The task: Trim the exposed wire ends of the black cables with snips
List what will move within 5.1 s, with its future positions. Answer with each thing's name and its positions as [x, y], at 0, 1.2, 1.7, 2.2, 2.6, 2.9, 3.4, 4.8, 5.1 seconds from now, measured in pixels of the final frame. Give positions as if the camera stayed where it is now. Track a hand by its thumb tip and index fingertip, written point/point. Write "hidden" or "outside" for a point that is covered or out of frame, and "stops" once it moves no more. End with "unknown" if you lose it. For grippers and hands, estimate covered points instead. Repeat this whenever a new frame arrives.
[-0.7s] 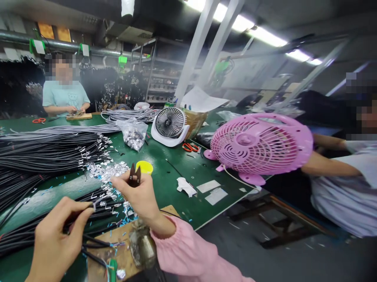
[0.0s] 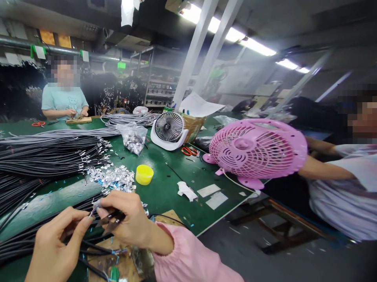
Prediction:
small dark snips: [112, 220] [112, 216] [113, 214] [114, 217] [107, 221] [116, 201] [111, 208] [125, 202] [109, 225]
black cable with exposed wires: [87, 216] [77, 221] [79, 217] [75, 220] [85, 224] [88, 228] [78, 216] [85, 225] [84, 223]
left hand: [94, 218]/[91, 223] [73, 222]/[75, 229] unknown
right hand: [93, 211]/[98, 222] [85, 215]/[90, 238] [90, 212]/[89, 221] [89, 213]/[92, 231] [91, 218]/[95, 226] [84, 213]/[103, 225] [91, 208]/[104, 213] [102, 193]/[107, 204] [88, 222]/[97, 231]

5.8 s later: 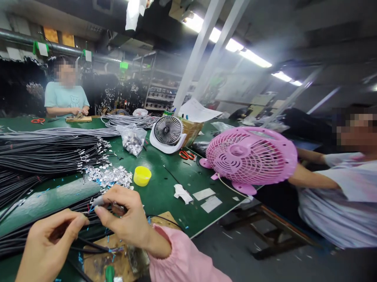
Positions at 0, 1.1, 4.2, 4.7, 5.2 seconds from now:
small dark snips: [117, 209] [114, 216] [117, 214] [113, 226] [111, 242]
black cable with exposed wires: [85, 216] [86, 218] [86, 220] [84, 226] [86, 223]
right hand: [95, 207]/[100, 223] [96, 214]/[99, 223] [95, 216]/[96, 221] [88, 225]/[90, 231] [93, 223]/[102, 234]

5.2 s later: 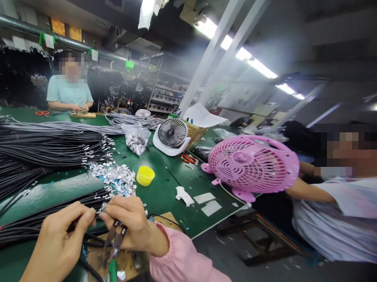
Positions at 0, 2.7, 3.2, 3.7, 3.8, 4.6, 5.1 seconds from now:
small dark snips: [116, 236] [123, 210] [123, 211] [119, 213] [122, 207] [136, 189] [115, 206]
black cable with exposed wires: [93, 215] [90, 219] [90, 218] [92, 214] [72, 203] hidden hidden
black cable with exposed wires: hidden hidden hidden hidden hidden [103, 198] [90, 200]
right hand: [99, 217]/[107, 227] [99, 214]/[104, 217] [102, 213]/[102, 218] [101, 214]/[101, 222] [101, 205]/[102, 211] [121, 180]/[108, 176] [101, 199]/[93, 208]

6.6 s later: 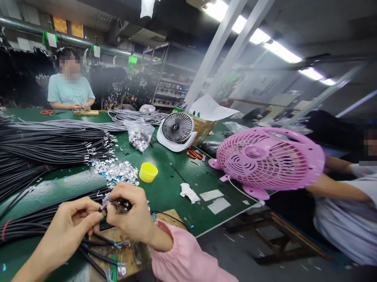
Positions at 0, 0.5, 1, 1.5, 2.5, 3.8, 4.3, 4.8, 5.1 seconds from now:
small dark snips: [121, 206] [121, 209] [124, 195] [130, 201] [120, 203] [118, 199] [117, 207] stops
black cable with exposed wires: [99, 210] [94, 206] [101, 213] [100, 199] [93, 203] [89, 210] [86, 208] [85, 203] [85, 208]
left hand: [109, 210]/[98, 223] [109, 208]/[94, 227] [105, 212]/[90, 227] [96, 199]/[99, 210] [95, 205]/[95, 210] [91, 208]/[91, 211] [84, 210]/[86, 213] unknown
right hand: [106, 204]/[106, 212] [99, 203]/[96, 212] [103, 206]/[110, 214] [106, 199]/[112, 213] [100, 200]/[105, 212] [93, 199]/[91, 191] [94, 205]/[91, 213] [99, 202]/[94, 205] [97, 200]/[96, 215]

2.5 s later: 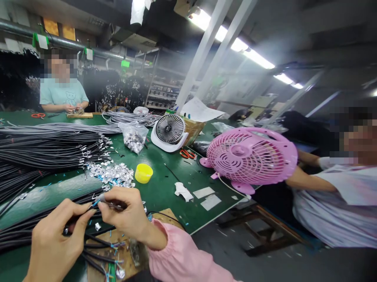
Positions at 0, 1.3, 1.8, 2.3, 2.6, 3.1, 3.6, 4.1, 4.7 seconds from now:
black cable with exposed wires: [90, 207] [86, 214] [82, 213] [82, 208] [81, 213] [82, 208] stops
left hand: [92, 209]/[92, 215] [88, 212]/[88, 215] [81, 214]/[82, 217] unknown
right hand: [97, 204]/[103, 216] [90, 203]/[87, 194] [91, 209]/[88, 217] [96, 206]/[91, 209] [94, 204]/[93, 220] [96, 206]/[93, 208] [97, 202]/[100, 224] [94, 203]/[96, 226] [92, 202]/[97, 228]

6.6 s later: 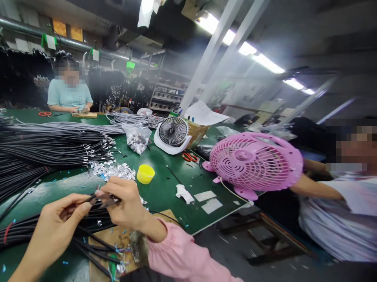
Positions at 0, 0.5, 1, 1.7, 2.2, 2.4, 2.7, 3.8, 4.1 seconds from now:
small dark snips: [109, 201] [122, 182] [134, 175] [118, 200] [118, 191] [118, 184] [121, 188] [118, 200] [120, 200]
left hand: [100, 201]/[91, 215] [104, 204]/[88, 220] [89, 205]/[83, 216] [101, 203]/[97, 204] [108, 201]/[99, 207] [108, 201]/[99, 211] [96, 204]/[91, 214] [103, 204]/[94, 219] [100, 205]/[88, 226]
right hand: [90, 197]/[101, 211] [96, 190]/[108, 206] [116, 168]/[114, 176] [101, 197]/[110, 208] [104, 198]/[104, 200] [99, 201]/[102, 202] [101, 196]/[101, 200] [99, 204]/[110, 212] [103, 199]/[117, 210]

